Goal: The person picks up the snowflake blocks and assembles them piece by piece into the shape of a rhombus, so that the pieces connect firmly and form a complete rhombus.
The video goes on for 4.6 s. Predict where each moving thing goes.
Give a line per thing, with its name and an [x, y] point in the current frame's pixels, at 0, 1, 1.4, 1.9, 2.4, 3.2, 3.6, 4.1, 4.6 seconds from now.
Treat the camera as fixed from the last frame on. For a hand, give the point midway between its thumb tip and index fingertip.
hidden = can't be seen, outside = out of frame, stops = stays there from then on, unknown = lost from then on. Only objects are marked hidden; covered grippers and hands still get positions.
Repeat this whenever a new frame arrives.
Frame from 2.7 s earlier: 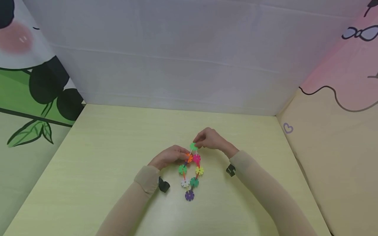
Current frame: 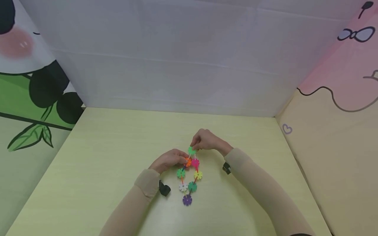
left hand: [184, 162] [183, 162] [184, 162] [184, 154] stops
right hand: [187, 148] [186, 149] [186, 149] [185, 149] [190, 153] [188, 161] stops

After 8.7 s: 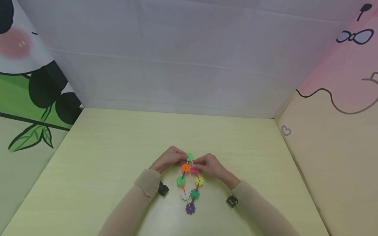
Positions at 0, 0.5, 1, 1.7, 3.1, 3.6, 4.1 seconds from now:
multicolored snowflake block rhombus: [190, 182] [192, 184] [192, 182] [193, 180] [194, 176] stops
left hand: [183, 158] [183, 159] [183, 159] [182, 160] [183, 170] stops
right hand: [186, 166] [186, 165] [186, 165] [188, 164] [192, 158] stops

